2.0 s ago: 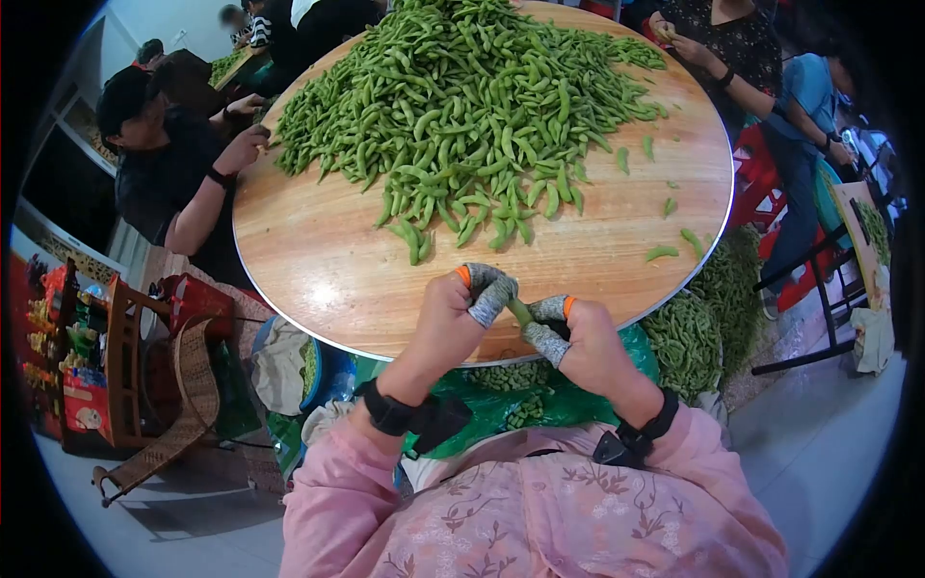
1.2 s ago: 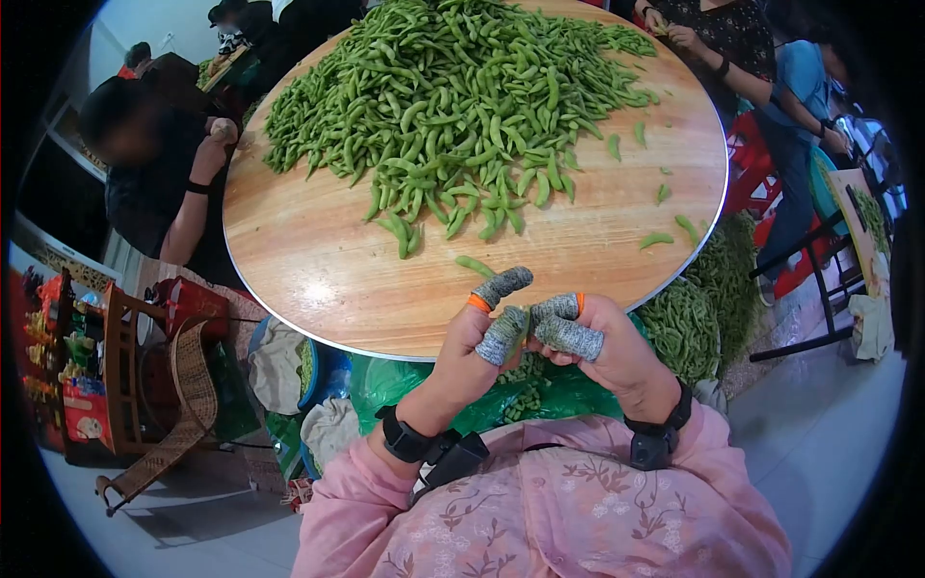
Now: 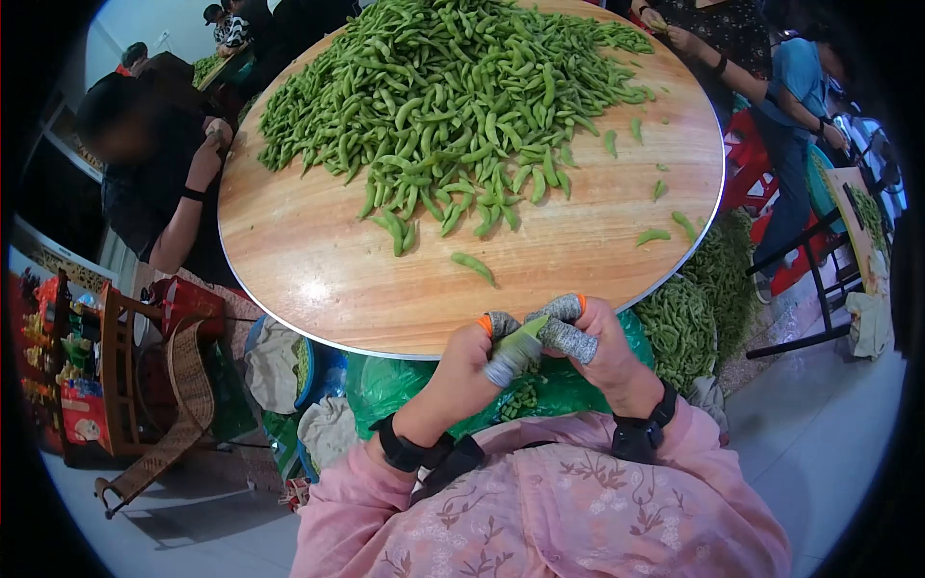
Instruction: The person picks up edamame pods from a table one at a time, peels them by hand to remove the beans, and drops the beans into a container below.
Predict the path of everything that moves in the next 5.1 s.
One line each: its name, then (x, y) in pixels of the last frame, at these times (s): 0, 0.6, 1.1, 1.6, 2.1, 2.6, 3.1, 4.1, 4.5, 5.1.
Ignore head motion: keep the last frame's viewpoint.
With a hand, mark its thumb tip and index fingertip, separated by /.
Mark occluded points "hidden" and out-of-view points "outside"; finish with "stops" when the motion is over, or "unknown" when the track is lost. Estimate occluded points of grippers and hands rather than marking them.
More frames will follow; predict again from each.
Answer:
green edamame pod: (526, 331) (528, 339) (564, 335) hidden hidden hidden hidden hidden hidden hidden
green edamame pod: (474, 266) (474, 266) (474, 266) (489, 258) (546, 319) (537, 321) (526, 339) (513, 332) (511, 325) (596, 318)
left hand: (527, 334)/(523, 339) (525, 340)/(518, 355) (507, 354)/(518, 344) (473, 275)/(466, 271) (522, 349)/(526, 343) (522, 340)/(515, 330) (502, 332)/(514, 351) (511, 329)/(511, 339) (516, 339)/(520, 341) (513, 355)/(520, 327)
right hand: (545, 332)/(531, 330) (538, 346)/(532, 343) (589, 334)/(582, 325) (651, 316)/(648, 304) (564, 327)/(550, 336) (548, 327)/(543, 334) (547, 339)/(536, 340) (528, 345)/(522, 339) (534, 335)/(529, 327) (613, 315)/(608, 301)

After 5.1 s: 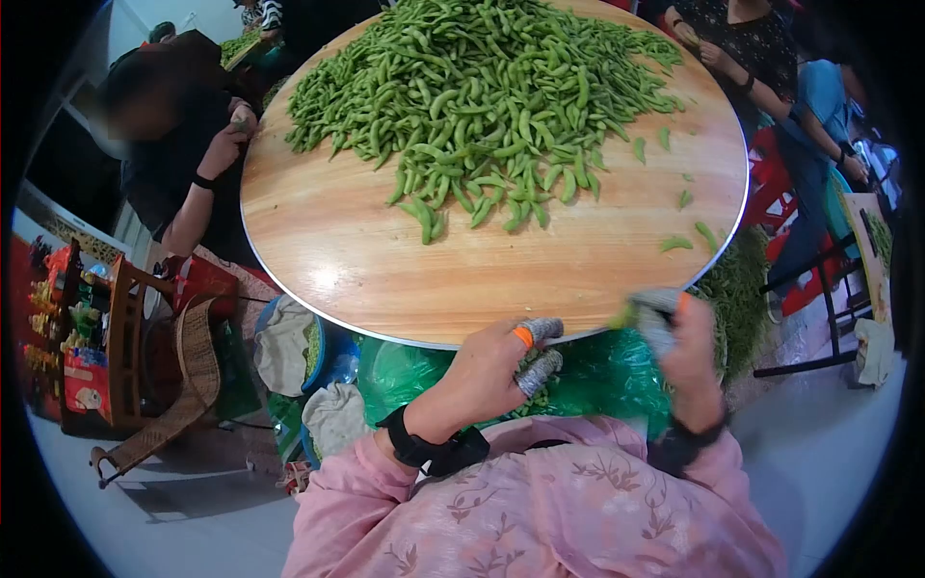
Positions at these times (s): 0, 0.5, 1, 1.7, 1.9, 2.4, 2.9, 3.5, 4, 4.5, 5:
green edamame pod: (425, 218) (418, 223) (551, 293) (561, 301) (566, 300) (561, 312) (559, 312) (559, 319) (555, 322) (554, 321) (553, 343)
left hand: (537, 349)/(546, 322) (429, 237)/(413, 235) (533, 335)/(529, 311) (523, 350)/(528, 329) (517, 359)/(535, 321) (543, 350)/(547, 332) (555, 331)/(552, 332) (555, 342)/(549, 349) (541, 337)/(546, 357) (556, 349)/(554, 349) (553, 353)/(550, 341)
right hand: (637, 317)/(633, 303) (667, 310)/(664, 295) (567, 304)/(555, 308) (580, 317)/(574, 327) (581, 317)/(572, 326) (572, 324)/(564, 333) (565, 329)/(560, 328) (565, 338)/(561, 335) (566, 338)/(564, 341) (565, 337)/(561, 341) (562, 356)/(560, 353)

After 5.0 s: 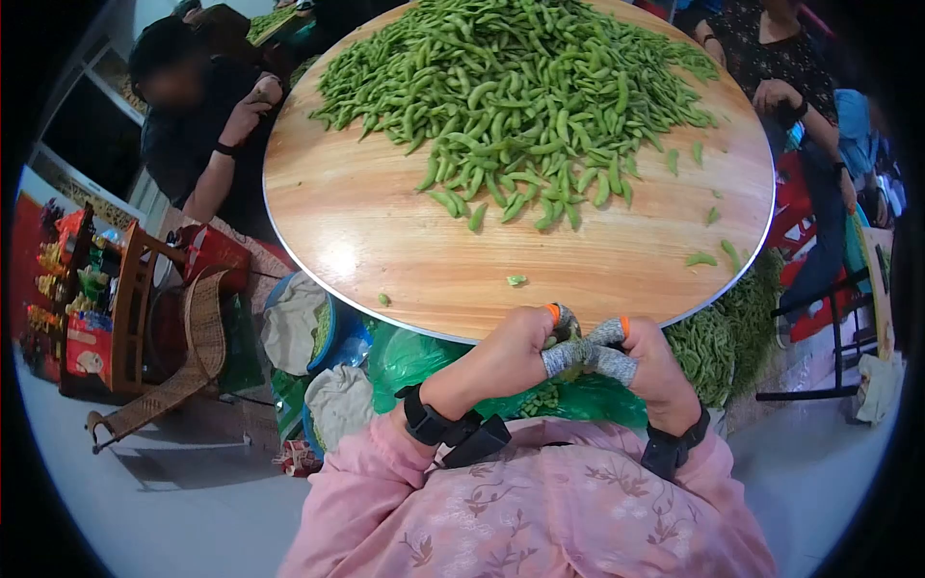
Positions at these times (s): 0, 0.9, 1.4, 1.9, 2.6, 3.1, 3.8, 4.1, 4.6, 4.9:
green edamame pod: (477, 217) (477, 217) (479, 212) (589, 308) (591, 324) (591, 325) (689, 334) hidden hidden hidden
green edamame pod: hidden hidden hidden hidden hidden hidden hidden hidden (582, 283) (592, 300)
left hand: (578, 357)/(575, 344) (528, 292)/(524, 267) (477, 230)/(462, 218) (576, 319)/(576, 315) (593, 356)/(585, 337) (581, 344)/(576, 332) (543, 327)/(540, 318) (547, 240)/(526, 230) (566, 310)/(556, 294) (569, 325)/(572, 299)
right hand: (586, 361)/(584, 358) (708, 335)/(709, 337) (719, 348)/(721, 345) (618, 328)/(608, 320) (598, 334)/(593, 334) (599, 343)/(598, 341) (702, 339)/(698, 329) (727, 344)/(727, 331) (628, 297)/(612, 290) (610, 307)/(598, 312)

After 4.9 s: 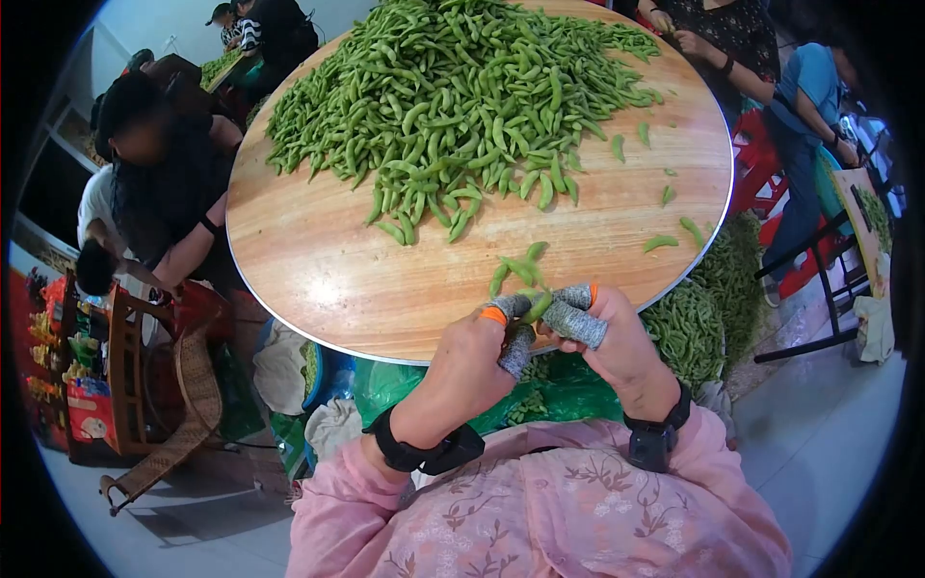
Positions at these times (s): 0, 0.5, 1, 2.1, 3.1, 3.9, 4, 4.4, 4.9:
green edamame pod: (538, 308) (538, 311) (543, 311) (531, 318) (563, 363) (537, 314) stops
left hand: (520, 335)/(520, 310) (515, 345)/(524, 332) (515, 340)/(515, 326) (528, 342)/(528, 333) (520, 339)/(524, 306) (529, 353)/(529, 337) (531, 365)/(528, 350) (527, 368)/(531, 334) (524, 379)/(532, 330)
right hand: (555, 313)/(545, 320) (554, 323)/(544, 332) (554, 322)/(549, 324) (543, 337)/(540, 337) (574, 349)/(569, 349) (559, 327)/(548, 313) (557, 324)/(546, 309) (563, 337)/(552, 340) (559, 342)/(552, 348)

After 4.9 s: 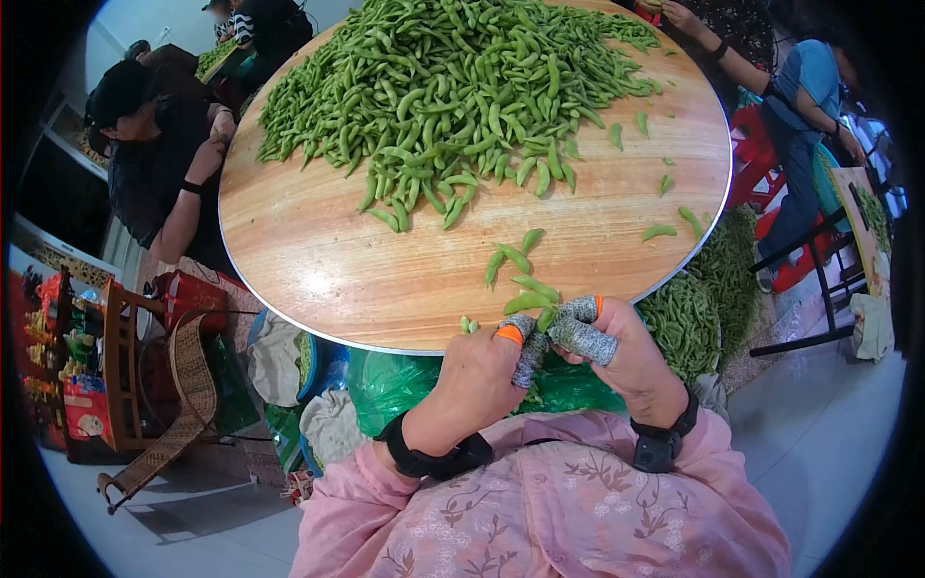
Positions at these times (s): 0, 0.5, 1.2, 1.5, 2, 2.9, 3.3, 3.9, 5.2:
green edamame pod: (532, 305) (531, 311) (550, 328) (616, 316) (624, 305) (568, 305) hidden hidden hidden
green edamame pod: (535, 286) (535, 286) (535, 286) (535, 286) (535, 286) (535, 286) (548, 295) (559, 319) (555, 334)
left hand: (521, 369)/(529, 318) (523, 364)/(533, 337) (547, 359)/(548, 353) (533, 350)/(541, 343) (516, 316)/(504, 298) (548, 350)/(549, 336) (550, 303)/(534, 277) (533, 338)/(539, 313) (541, 360)/(540, 333)
right hand: (558, 330)/(549, 337) (552, 332)/(550, 340) (571, 355)/(567, 347) (632, 326)/(628, 317) (653, 306)/(646, 304) (601, 322)/(599, 308) (694, 293)/(693, 277) (580, 299)/(562, 282) (563, 336)/(555, 334)

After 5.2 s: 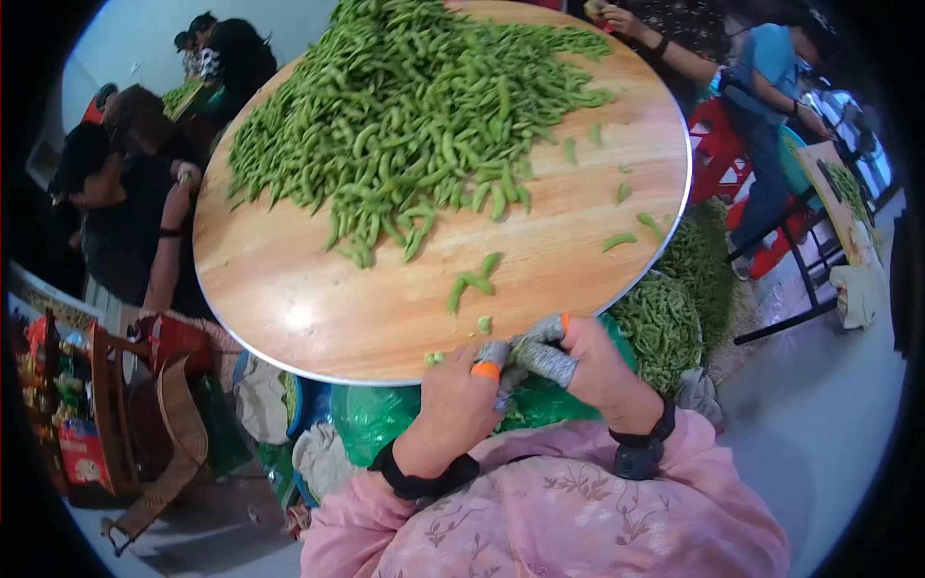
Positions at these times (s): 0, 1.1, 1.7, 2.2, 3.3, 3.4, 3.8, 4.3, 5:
green edamame pod: (515, 355) (500, 345) (508, 333) (507, 322) (522, 332) (520, 332) (519, 344) (517, 348) hidden
left hand: (507, 380)/(503, 355) (495, 351)/(500, 334) (460, 348)/(465, 320) (489, 365)/(490, 335) (492, 373)/(496, 350) (497, 373)/(499, 354) (509, 370)/(509, 373) (513, 373)/(505, 374) (480, 370)/(482, 353)
right hand: (524, 356)/(517, 355) (516, 358)/(509, 347) (522, 323)/(520, 316) (519, 340)/(510, 345) (522, 351)/(518, 358) (521, 353)/(518, 357) (527, 363)/(520, 360) (529, 372)/(523, 361) (623, 314)/(614, 289)

